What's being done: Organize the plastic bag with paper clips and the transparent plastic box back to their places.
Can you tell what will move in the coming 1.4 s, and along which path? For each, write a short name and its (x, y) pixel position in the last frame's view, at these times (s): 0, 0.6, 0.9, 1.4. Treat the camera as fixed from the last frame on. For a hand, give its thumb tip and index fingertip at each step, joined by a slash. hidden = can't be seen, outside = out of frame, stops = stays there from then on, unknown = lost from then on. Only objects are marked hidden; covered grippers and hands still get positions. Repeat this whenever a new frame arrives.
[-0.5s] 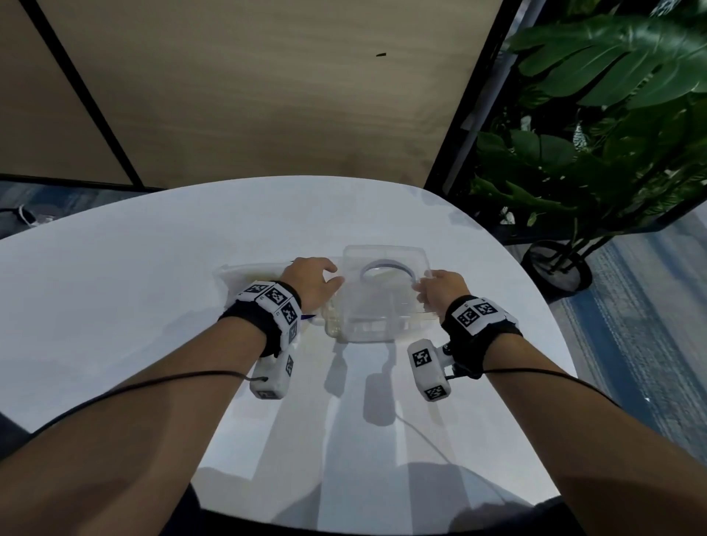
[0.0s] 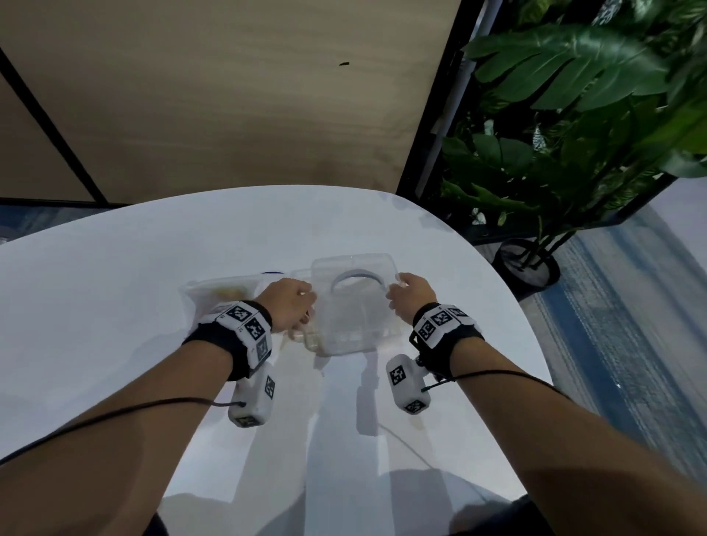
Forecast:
transparent plastic box: (356, 303) (356, 303) (359, 312) (366, 320)
left hand: (308, 296)/(314, 304) (318, 312)/(308, 289) (320, 311)/(310, 292) (325, 321)/(318, 305)
right hand: (390, 288)/(391, 280) (403, 302)/(395, 284) (402, 309)/(398, 290) (413, 328)/(409, 303)

